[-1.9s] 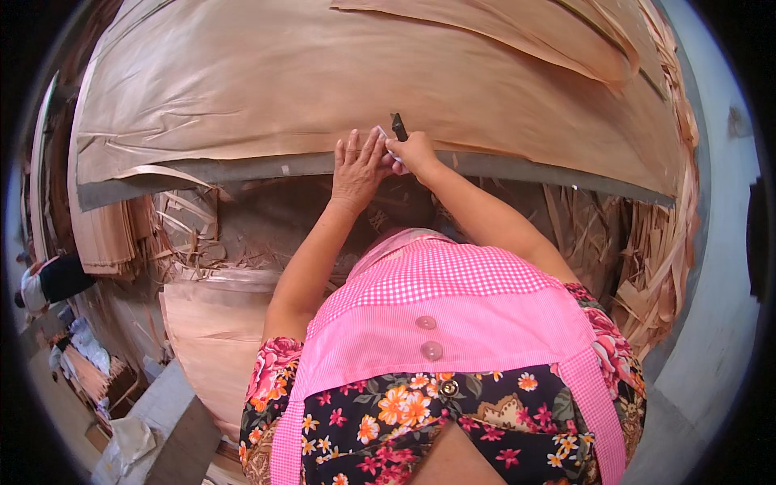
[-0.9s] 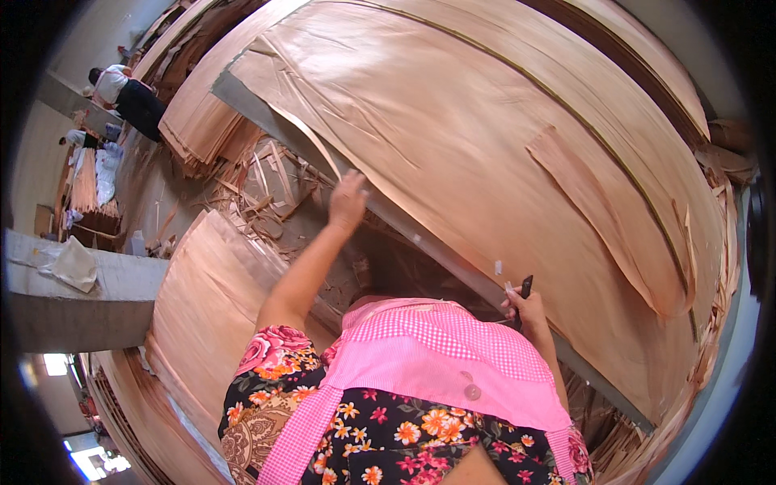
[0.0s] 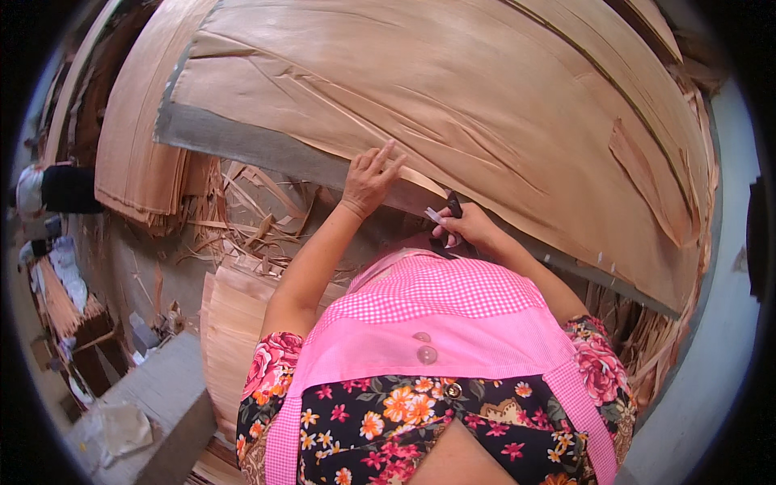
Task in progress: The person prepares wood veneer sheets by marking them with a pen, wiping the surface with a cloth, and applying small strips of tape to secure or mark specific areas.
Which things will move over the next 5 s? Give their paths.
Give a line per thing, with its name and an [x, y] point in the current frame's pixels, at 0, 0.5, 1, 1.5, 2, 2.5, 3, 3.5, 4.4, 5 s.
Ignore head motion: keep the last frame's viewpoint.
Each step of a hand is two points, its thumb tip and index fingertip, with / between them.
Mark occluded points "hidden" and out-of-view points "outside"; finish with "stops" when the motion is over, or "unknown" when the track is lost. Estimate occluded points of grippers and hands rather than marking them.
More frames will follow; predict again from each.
black pen-like knife: [456, 212] [479, 218] [443, 200] [411, 212] [243, 112] [244, 114] [235, 125] [211, 46] [270, 37] [207, 44]
small white tape strip: [433, 215] [449, 187] [422, 184] [420, 175] [420, 175] [420, 175] [420, 175] hidden hidden hidden
small white tape strip: hidden hidden hidden [389, 205] [244, 93] [242, 96] [235, 100] [215, 25] [255, 20] outside
left hand: [397, 176]/[400, 156] [403, 179]/[419, 164] [412, 197]/[430, 179] [233, 100]/[226, 78] [226, 118]/[227, 100] [151, 138]/[155, 129] [154, 79]/[160, 72] [255, 4]/outside [250, 19]/[268, 10] outside
right hand: [441, 220]/[437, 222] [459, 210]/[458, 210] [428, 199]/[426, 205] [390, 212]/[390, 212] [239, 98]/[238, 101] [240, 102]/[243, 107] [238, 110]/[240, 114] [219, 33]/[219, 37] [264, 37]/[265, 43] [220, 39]/[220, 41]

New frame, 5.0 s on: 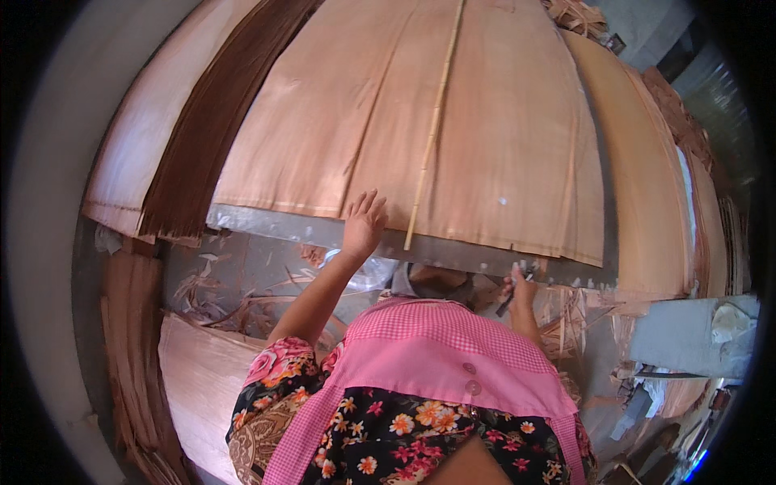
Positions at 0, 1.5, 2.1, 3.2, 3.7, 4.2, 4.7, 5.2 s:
black pen-like knife: [515, 291] [505, 285] [521, 293] [623, 290] [619, 272] [613, 235] [538, 183] [549, 196]
left hand: [383, 219]/[381, 198] [345, 224]/[339, 203] [463, 285]/[471, 271] [530, 282]/[537, 272] [433, 350]/[437, 337] [432, 275]/[396, 262] [426, 279]/[421, 272] [416, 284]/[409, 278]
right hand: [516, 267]/[513, 272] [508, 271]/[503, 276] [508, 285]/[503, 295] [617, 276]/[616, 283] [607, 269]/[607, 265] [602, 236]/[602, 232] [529, 190]/[533, 172] [461, 275]/[446, 281]

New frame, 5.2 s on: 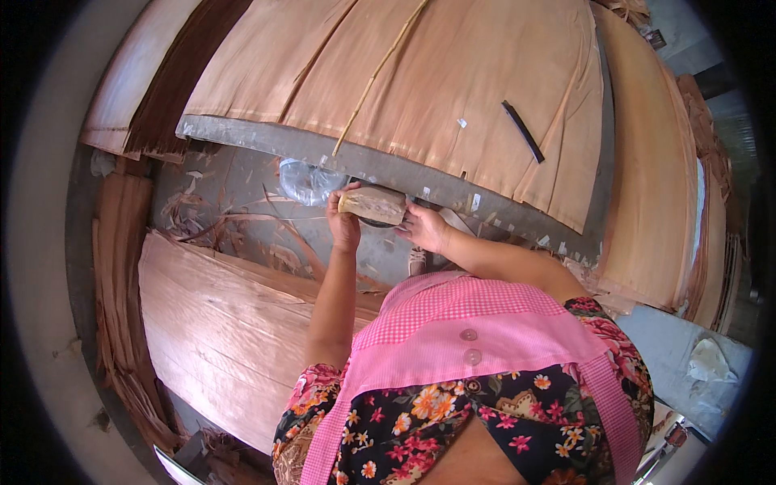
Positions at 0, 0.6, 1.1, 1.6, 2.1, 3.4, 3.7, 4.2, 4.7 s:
beige wiping cloth: [372, 205] [378, 203] [361, 215] [542, 218] [645, 248] [606, 109] [562, 124] [548, 163] [571, 74]
left hand: [350, 199]/[348, 193] [378, 205]/[378, 196] [354, 219]/[346, 209] [536, 225]/[541, 202] [563, 176]/[557, 157] [527, 147]/[502, 128] [536, 153]/[514, 140] [528, 188]/[505, 181] [549, 136]/[537, 119]
right hand: [407, 201]/[394, 207] [392, 200]/[376, 193] [377, 216]/[378, 205] [557, 201]/[497, 193] [650, 244]/[637, 235] [582, 118]/[575, 91] [549, 129]/[533, 118] [529, 165]/[516, 159] [561, 78]/[550, 69]

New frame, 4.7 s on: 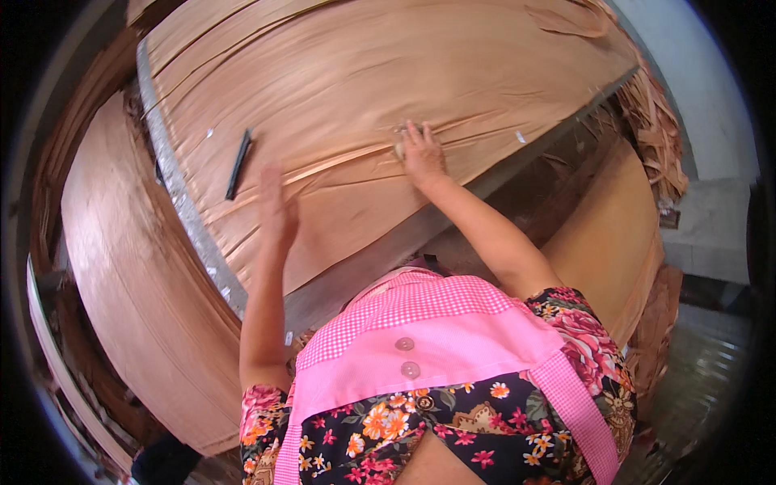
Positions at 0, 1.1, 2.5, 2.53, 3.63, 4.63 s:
beige wiping cloth: [407, 143] [530, 92] [359, 159] [372, 152] [353, 172] [400, 178]
left hand: [296, 193]/[278, 166] [364, 161]/[347, 135] [295, 219]/[260, 207] [294, 219]/[259, 207] [230, 183]/[216, 173] [219, 220]/[202, 211]
right hand: [410, 146]/[405, 130] [534, 99]/[528, 86] [364, 167]/[355, 159] [380, 161]/[370, 153] [365, 184]/[341, 177] [410, 195]/[400, 172]

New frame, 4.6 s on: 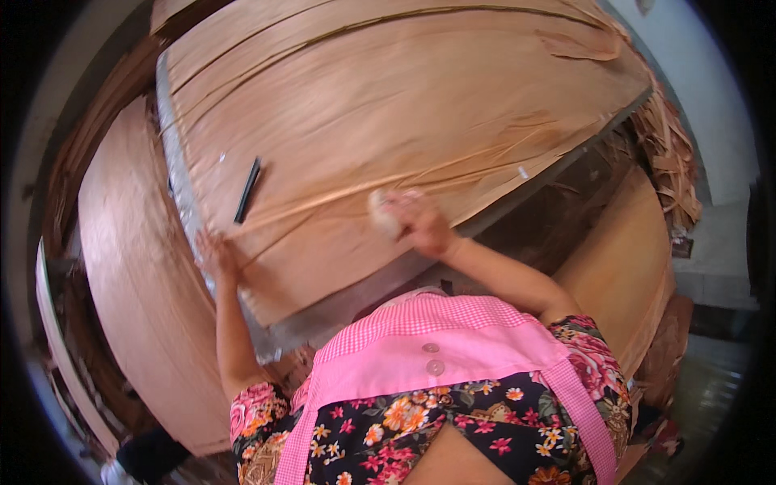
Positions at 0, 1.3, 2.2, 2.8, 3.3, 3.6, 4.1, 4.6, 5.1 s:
beige wiping cloth: [389, 212] [282, 249] [162, 138] [208, 105] [200, 106] [203, 103] [198, 109] [257, 43] [196, 88]
left hand: [221, 239]/[206, 229] [211, 370]/[203, 354] [138, 162]/[138, 141] [186, 61]/[192, 47] [185, 57]/[192, 43] [212, 58]/[220, 46] [230, 66]/[246, 51] [225, 64]/[238, 55] [223, 62]/[234, 55]
right hand: [400, 229]/[389, 206] [289, 260]/[277, 243] [167, 149]/[166, 127] [200, 116]/[206, 99] [193, 116]/[199, 98] [194, 115]/[201, 97] [191, 121]/[198, 102] [254, 48]/[264, 41] [189, 94]/[199, 86]

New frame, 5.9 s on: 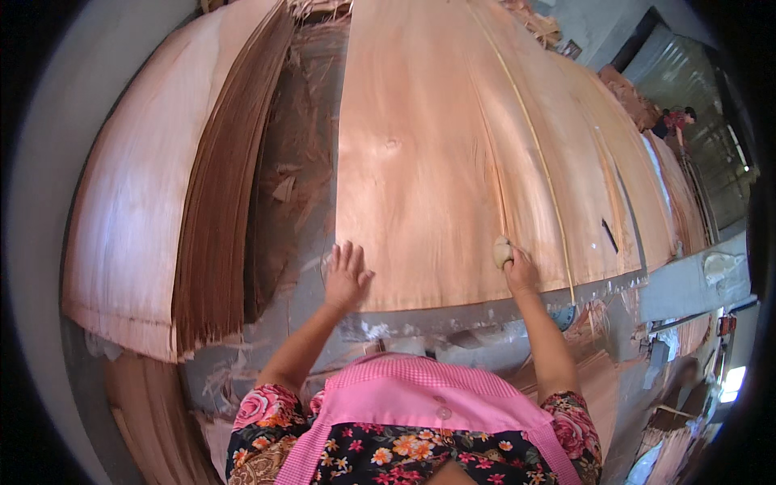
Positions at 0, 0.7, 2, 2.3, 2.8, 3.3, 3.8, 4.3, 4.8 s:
beige wiping cloth: [504, 252] [411, 275] [418, 111] [420, 119] [451, 30] [464, 33] [470, 43] [472, 42] [446, 5]
left hand: [370, 272]/[358, 249] [322, 260]/[319, 229] [383, 47]/[395, 41] [428, 29]/[436, 25] [437, 20]/[441, 16] [437, 19]/[441, 15] [439, 20]/[443, 17] [444, 13]/[452, 12] [441, 1]/outside
right hand: [509, 266]/[509, 251] [409, 286]/[411, 270] [411, 118]/[419, 109] [416, 120]/[429, 118] [450, 32]/[455, 28] [461, 33]/[465, 34] [465, 43]/[474, 44] [471, 39]/[474, 45] [444, 5]/[447, 5]

